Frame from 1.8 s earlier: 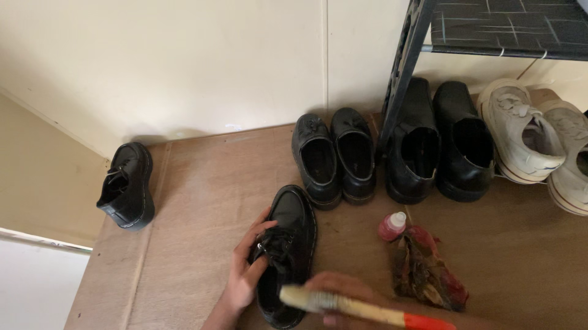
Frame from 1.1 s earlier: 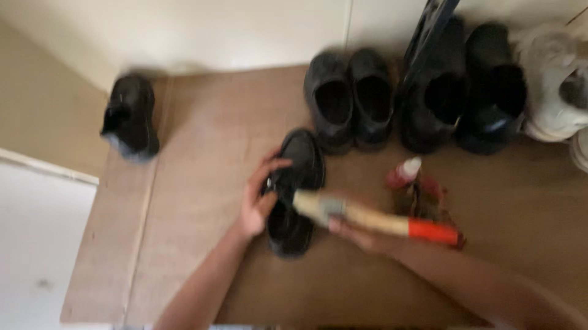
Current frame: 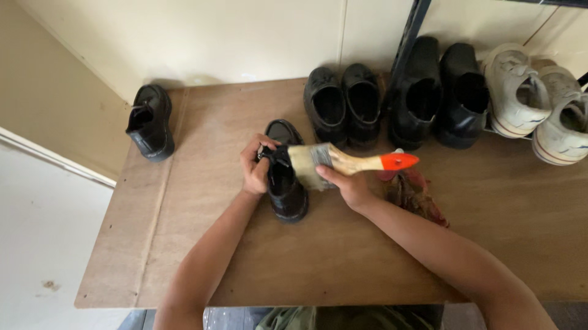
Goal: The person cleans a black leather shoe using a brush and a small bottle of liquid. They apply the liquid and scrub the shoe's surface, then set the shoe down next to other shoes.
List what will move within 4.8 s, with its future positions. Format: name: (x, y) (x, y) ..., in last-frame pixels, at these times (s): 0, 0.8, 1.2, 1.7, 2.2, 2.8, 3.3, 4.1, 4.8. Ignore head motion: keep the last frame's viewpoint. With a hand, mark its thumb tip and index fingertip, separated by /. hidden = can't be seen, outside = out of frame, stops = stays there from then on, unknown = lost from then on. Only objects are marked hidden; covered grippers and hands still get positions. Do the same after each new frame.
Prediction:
black lace-up leather shoe: (285, 171) (278, 147) stops
paintbrush with orange-tipped handle: (347, 163) (332, 147) (331, 149) (334, 151) (335, 152) (336, 147) (333, 147) (336, 144) (335, 149)
left hand: (264, 162)/(271, 151) (265, 138)/(277, 116) stops
right hand: (321, 169)/(318, 162) (307, 151)/(310, 139) stops

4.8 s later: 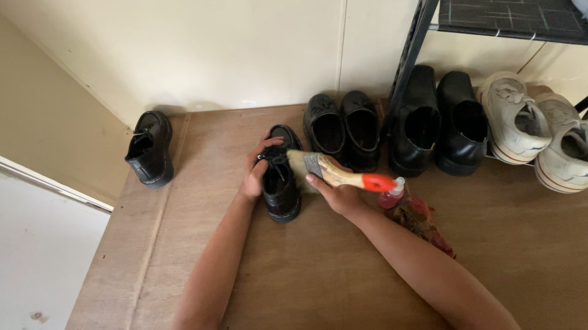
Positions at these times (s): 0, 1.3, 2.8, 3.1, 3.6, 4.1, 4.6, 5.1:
black lace-up leather shoe: (280, 173) (281, 163) (271, 155) stops
paintbrush with orange-tipped handle: (336, 175) (329, 185) (325, 201) stops
left hand: (266, 165)/(279, 145) (262, 158)/(277, 145) (268, 181)/(258, 131) stops
right hand: (309, 178)/(309, 163) (304, 191)/(299, 172) (299, 190)/(300, 167) stops

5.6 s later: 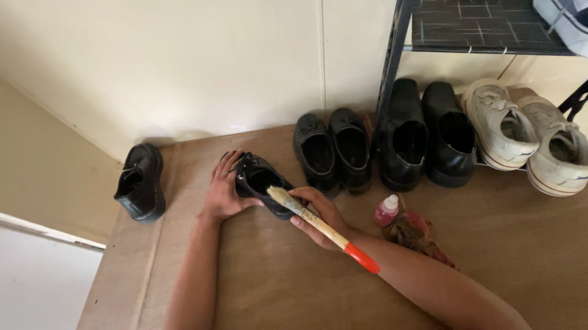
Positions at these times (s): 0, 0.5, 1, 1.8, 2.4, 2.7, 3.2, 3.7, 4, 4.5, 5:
black lace-up leather shoe: (263, 183) (263, 184) (263, 183) (262, 182) (263, 182) (263, 184) (263, 180) (260, 184) (262, 189) (266, 210) (271, 212)
paintbrush with orange-tipped handle: (322, 226) (326, 221) (327, 222) (326, 221) (327, 223) (326, 223) (321, 222) (314, 227) (309, 237) (312, 232) (318, 215)
left hand: (263, 204)/(248, 160) (265, 204)/(248, 159) (264, 204)/(246, 158) (264, 203)/(247, 158) (265, 203)/(248, 158) (266, 204)/(246, 158) (271, 199)/(246, 160) (269, 206)/(243, 159) (264, 210)/(232, 167) (273, 223)/(250, 188) (283, 238)/(259, 191)
right hand: (291, 218)/(291, 193) (296, 214)/(293, 190) (295, 215)/(293, 192) (294, 214)/(292, 191) (296, 215)/(294, 190) (295, 217)/(292, 193) (297, 208)/(301, 183) (292, 219)/(293, 192) (291, 228)/(289, 200) (288, 235)/(281, 209) (295, 210)/(294, 186)

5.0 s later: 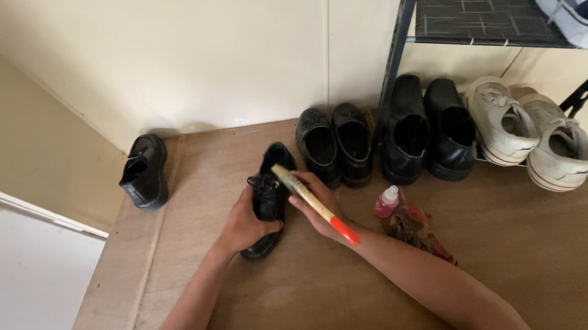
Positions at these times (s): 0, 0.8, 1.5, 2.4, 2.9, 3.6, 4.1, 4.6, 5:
paintbrush with orange-tipped handle: (314, 203) (331, 194) (310, 236) (311, 224) (311, 228) (315, 211) (306, 250) (312, 221) (321, 206)
left hand: (280, 225)/(257, 179) (273, 242)/(256, 185) (272, 243)/(254, 188) (272, 240)/(258, 198) (271, 241)/(253, 188) (273, 244)/(254, 186) (268, 242)/(252, 184) (271, 240)/(252, 184) (271, 236)/(250, 183)
right hand: (291, 198)/(291, 174) (305, 184)/(310, 161) (283, 237)/(275, 213) (287, 217)/(282, 193) (281, 238)/(272, 216) (293, 199)/(293, 176) (279, 256)/(269, 232) (284, 232)/(275, 212) (295, 200)/(295, 177)

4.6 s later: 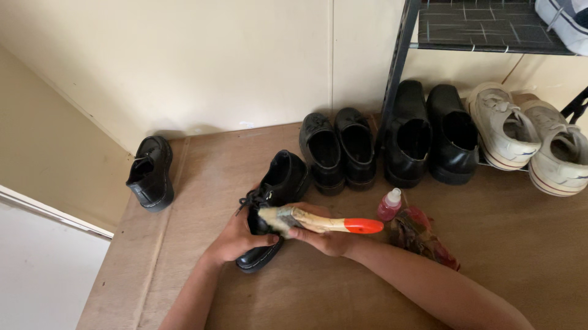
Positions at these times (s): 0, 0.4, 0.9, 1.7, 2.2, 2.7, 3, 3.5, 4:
paintbrush with orange-tipped handle: (317, 223) (326, 208) (323, 209) (322, 212) (324, 214) (322, 214) (322, 213) (314, 242) (337, 190)
right hand: (290, 233)/(280, 213) (300, 201)/(301, 180) (304, 194)/(309, 169) (297, 204)/(297, 181) (298, 204)/(299, 183) (298, 204)/(298, 183) (298, 203)/(297, 182) (286, 239)/(278, 217) (311, 180)/(313, 160)

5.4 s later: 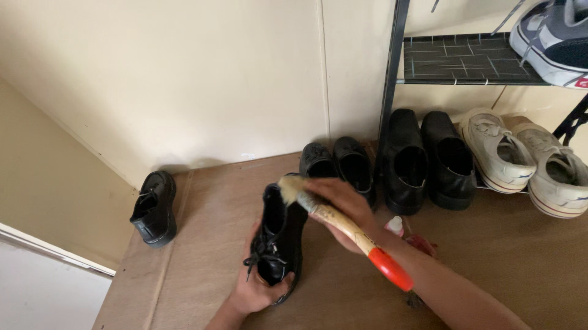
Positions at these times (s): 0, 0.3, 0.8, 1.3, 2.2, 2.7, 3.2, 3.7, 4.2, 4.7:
black lace-up leather shoe: (278, 238) (291, 243) (274, 228) (278, 229) (273, 225) (268, 219) (271, 224) (263, 225) (272, 225) (265, 223)
paintbrush with orange-tipped handle: (344, 226) (337, 223) (309, 272) (317, 276) (324, 254) (315, 298) (321, 315) (325, 256) (321, 279) (320, 310)
left hand: (291, 277)/(261, 220) (299, 279)/(277, 222) (282, 266)/(250, 217) (284, 263)/(258, 214) (280, 256)/(256, 208) (275, 249)/(248, 210) (281, 250)/(252, 204) (273, 248)/(260, 224) (282, 251)/(253, 209) (275, 247)/(262, 224)
right hand: (309, 214)/(307, 184) (320, 210)/(315, 177) (289, 271)/(280, 236) (292, 279)/(283, 251) (296, 265)/(287, 242) (290, 298)/(279, 267) (298, 316)/(279, 296) (305, 248)/(299, 225) (299, 280)/(291, 247) (297, 307)/(282, 284)

